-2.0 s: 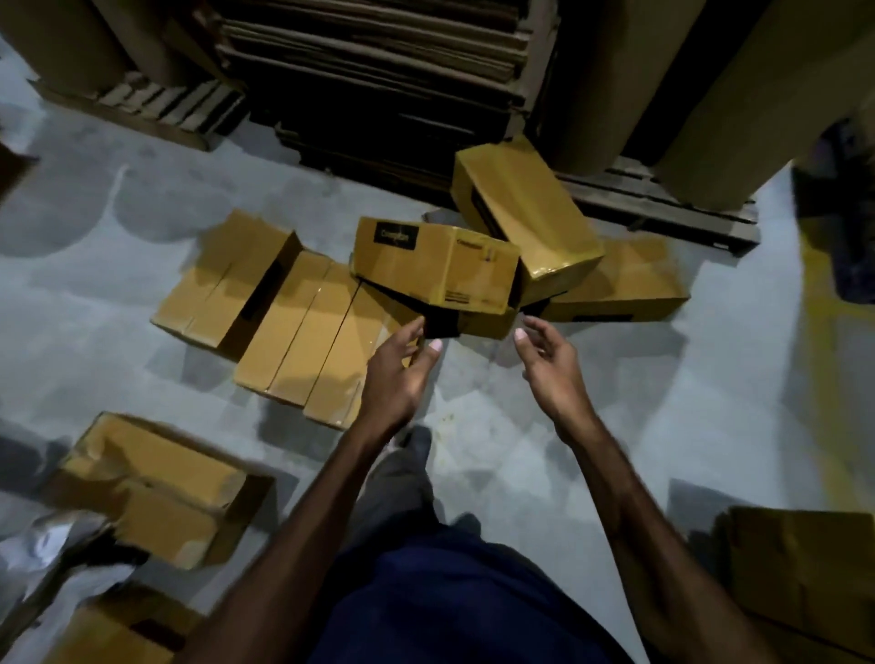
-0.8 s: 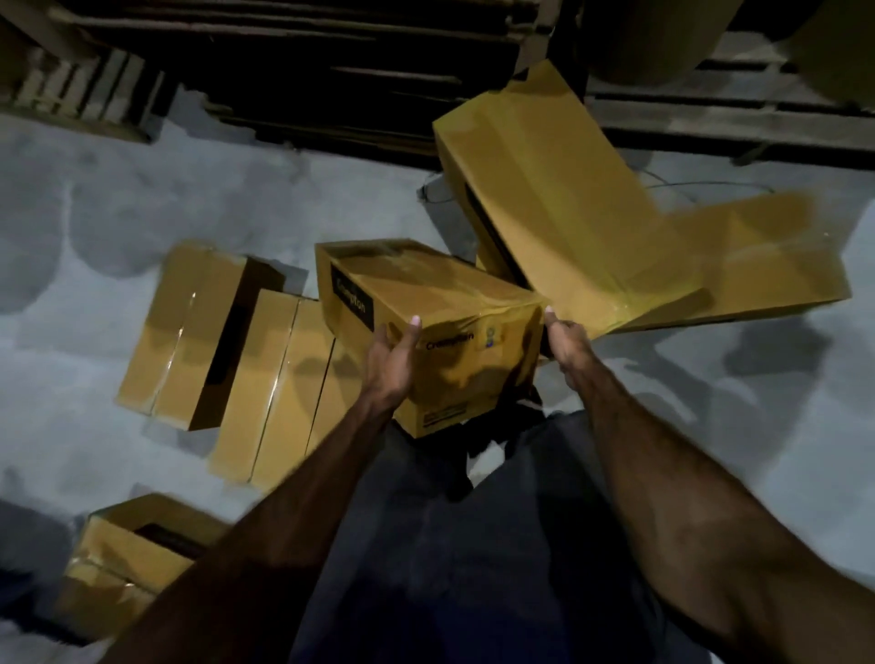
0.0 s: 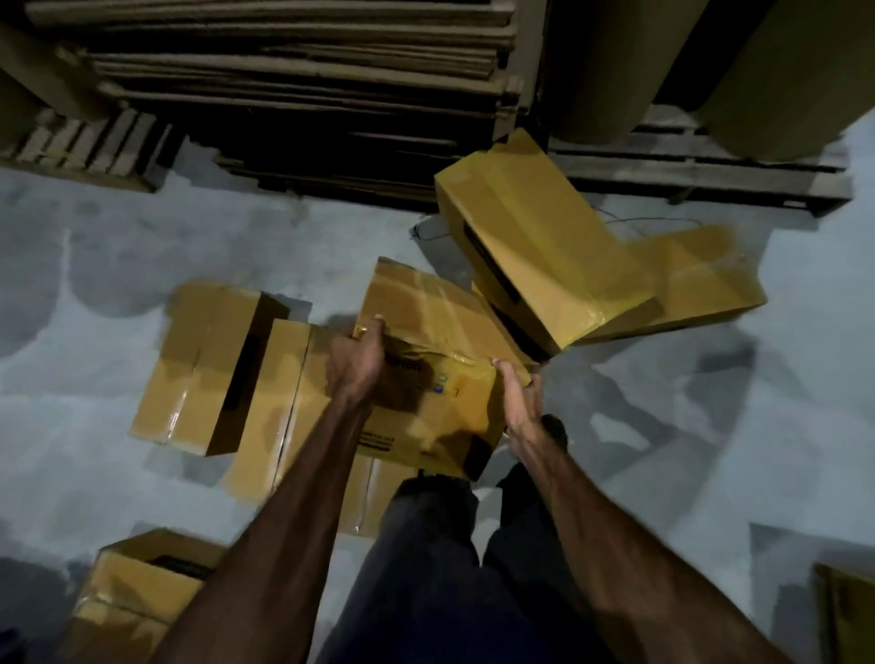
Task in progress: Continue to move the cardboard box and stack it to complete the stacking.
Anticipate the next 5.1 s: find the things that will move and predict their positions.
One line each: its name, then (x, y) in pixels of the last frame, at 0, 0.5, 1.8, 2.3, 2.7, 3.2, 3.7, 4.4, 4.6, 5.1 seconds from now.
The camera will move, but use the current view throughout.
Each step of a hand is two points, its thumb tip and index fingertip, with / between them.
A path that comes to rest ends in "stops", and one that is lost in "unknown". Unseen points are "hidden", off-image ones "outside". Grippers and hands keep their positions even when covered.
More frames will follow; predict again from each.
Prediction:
taped brown Crompton cardboard box: (437, 370) (421, 442) hidden hidden hidden hidden outside outside outside outside
left hand: (377, 313)/(372, 332) (334, 421)/(332, 415) unknown
right hand: (495, 360)/(524, 373) (534, 487)/(554, 484) unknown

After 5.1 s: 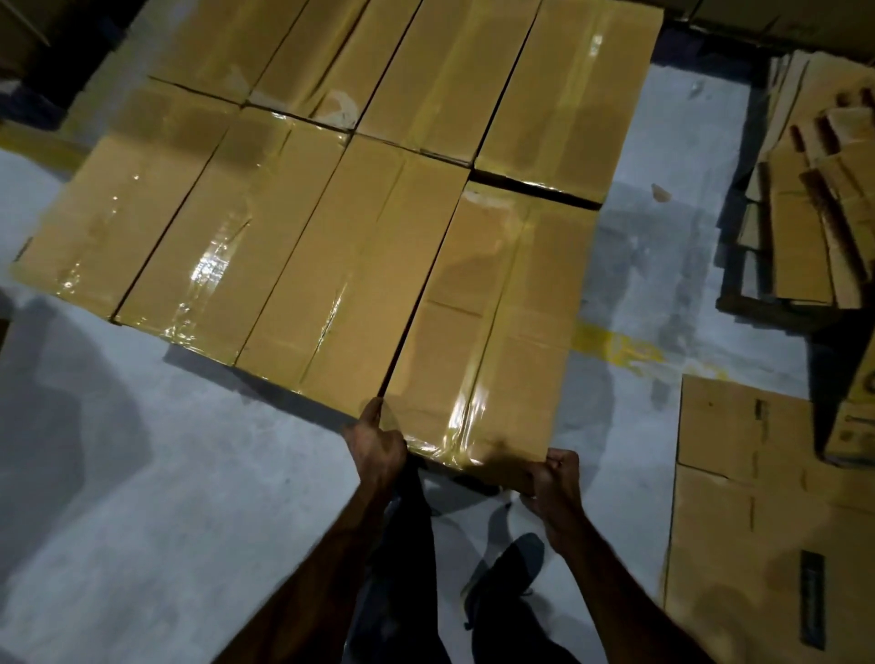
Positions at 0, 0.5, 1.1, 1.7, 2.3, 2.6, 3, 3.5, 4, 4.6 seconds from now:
taped brown Crompton cardboard box: (492, 333) (491, 323) (489, 321) (491, 315) (490, 316) (490, 315) (489, 320) (494, 324) stops
left hand: (386, 440)/(381, 404) (390, 427)/(384, 403) (377, 429)/(367, 410) (383, 421)/(376, 410) (384, 414)/(380, 417) (385, 420)/(383, 420) (371, 421)/(372, 409) (466, 308)/(439, 257) (466, 312)/(443, 253) (476, 368)/(449, 314)
right hand: (520, 463)/(531, 468) (522, 461)/(533, 451) (519, 459)/(524, 446) (520, 451)/(512, 446) (522, 465)/(522, 445) (514, 463)/(524, 453) (525, 455)/(534, 441) (552, 332)/(561, 318) (558, 340)/(585, 305) (558, 408)/(574, 375)

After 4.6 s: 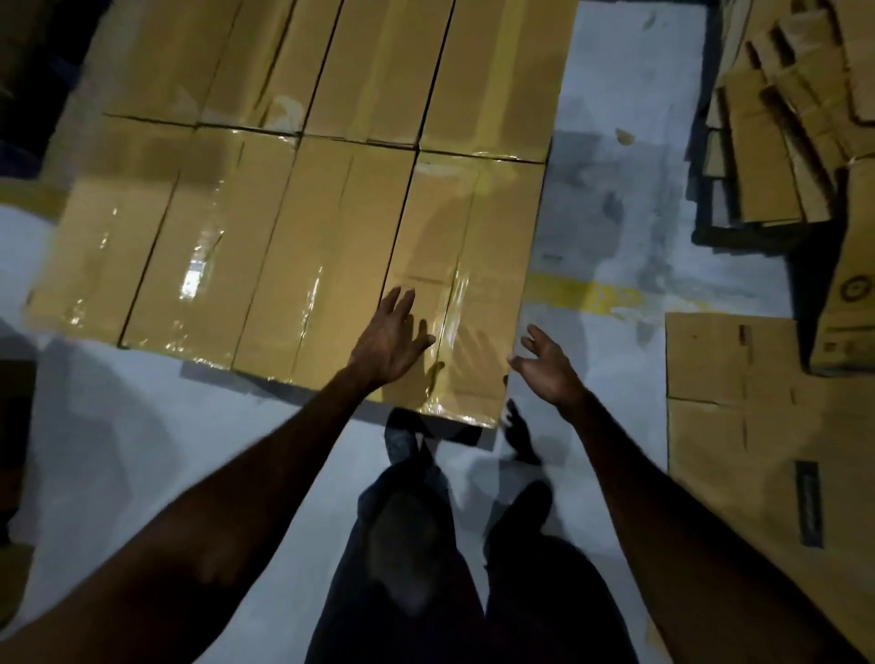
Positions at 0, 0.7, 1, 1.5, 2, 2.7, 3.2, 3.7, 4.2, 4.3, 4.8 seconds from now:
left hand: (433, 336)/(404, 291) (263, 632)/(227, 577) outside outside outside outside outside outside outside outside outside
right hand: (512, 360)/(527, 328) (387, 578)/(386, 528) outside/(150, 643) outside outside outside outside outside outside outside outside

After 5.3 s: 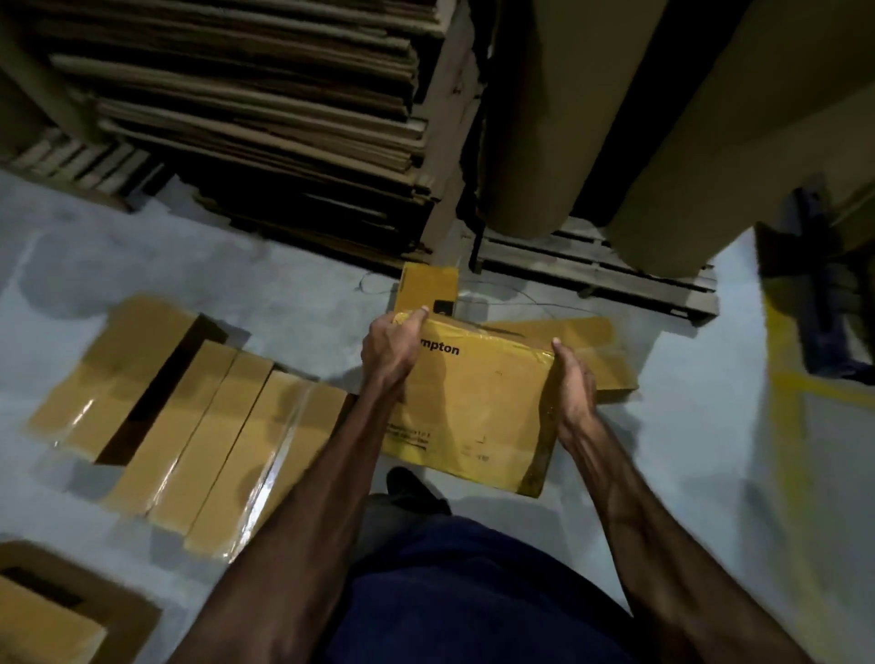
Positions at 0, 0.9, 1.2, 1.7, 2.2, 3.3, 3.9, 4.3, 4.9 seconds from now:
yellow-taped Crompton cardboard box: (468, 400) outside outside hidden hidden hidden hidden hidden hidden
left hand: (423, 300)/(409, 321) outside outside unknown
right hand: (554, 339)/(550, 351) outside unknown

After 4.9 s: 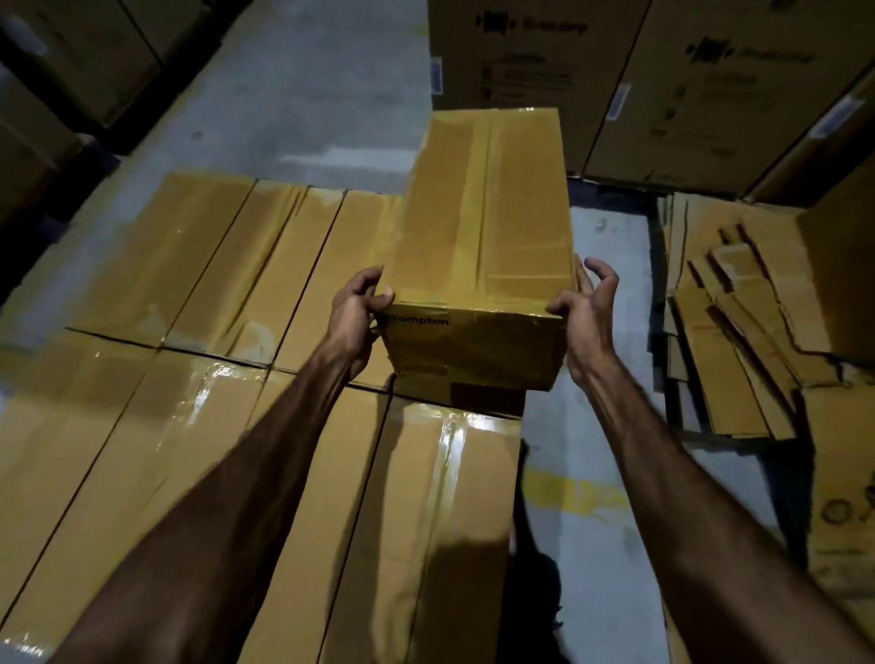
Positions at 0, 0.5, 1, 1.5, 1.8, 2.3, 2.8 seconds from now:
yellow-taped Crompton cardboard box: (479, 246) (473, 259) (475, 257) (480, 263) (479, 266) stops
left hand: (390, 300)/(385, 270) (388, 333)/(390, 298) (385, 332)/(378, 315) (368, 353)/(387, 333) (363, 360)/(387, 337) (362, 366)/(384, 336) (362, 374)/(386, 339)
right hand: (555, 311)/(583, 272) (531, 358)/(554, 320) (535, 355)/(537, 334) (548, 376)/(537, 342) (549, 381)/(537, 344) (545, 383)/(535, 347) (543, 385)/(534, 351)

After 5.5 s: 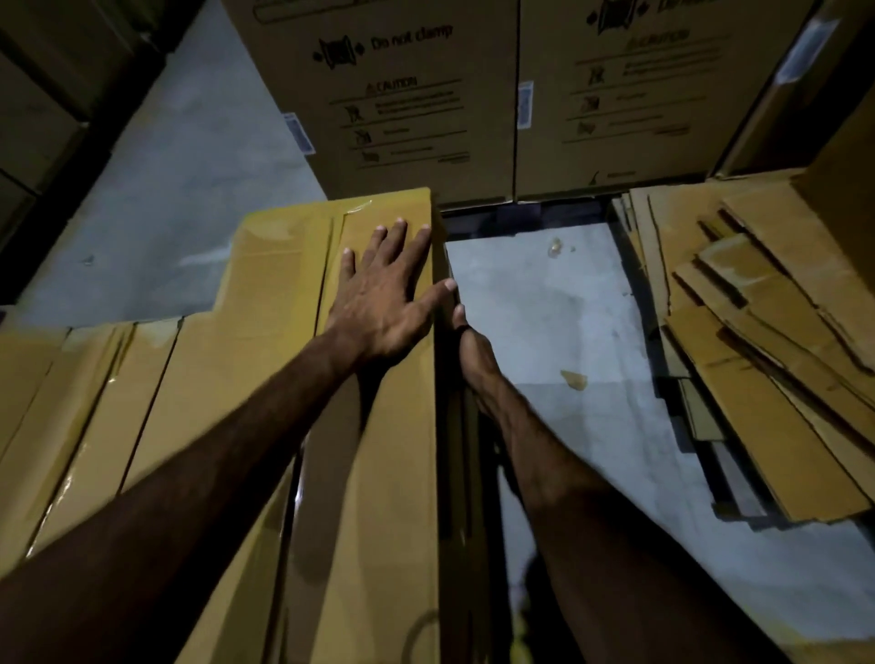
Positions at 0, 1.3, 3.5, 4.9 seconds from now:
yellow-taped Crompton cardboard box: (328, 411) (330, 389) (295, 464) (270, 526)
left hand: (449, 275)/(423, 222) (449, 233)/(422, 177) outside/(307, 570) outside
right hand: (457, 303)/(453, 319) (467, 306)/(449, 279) (460, 565)/(447, 560) outside/(493, 618)

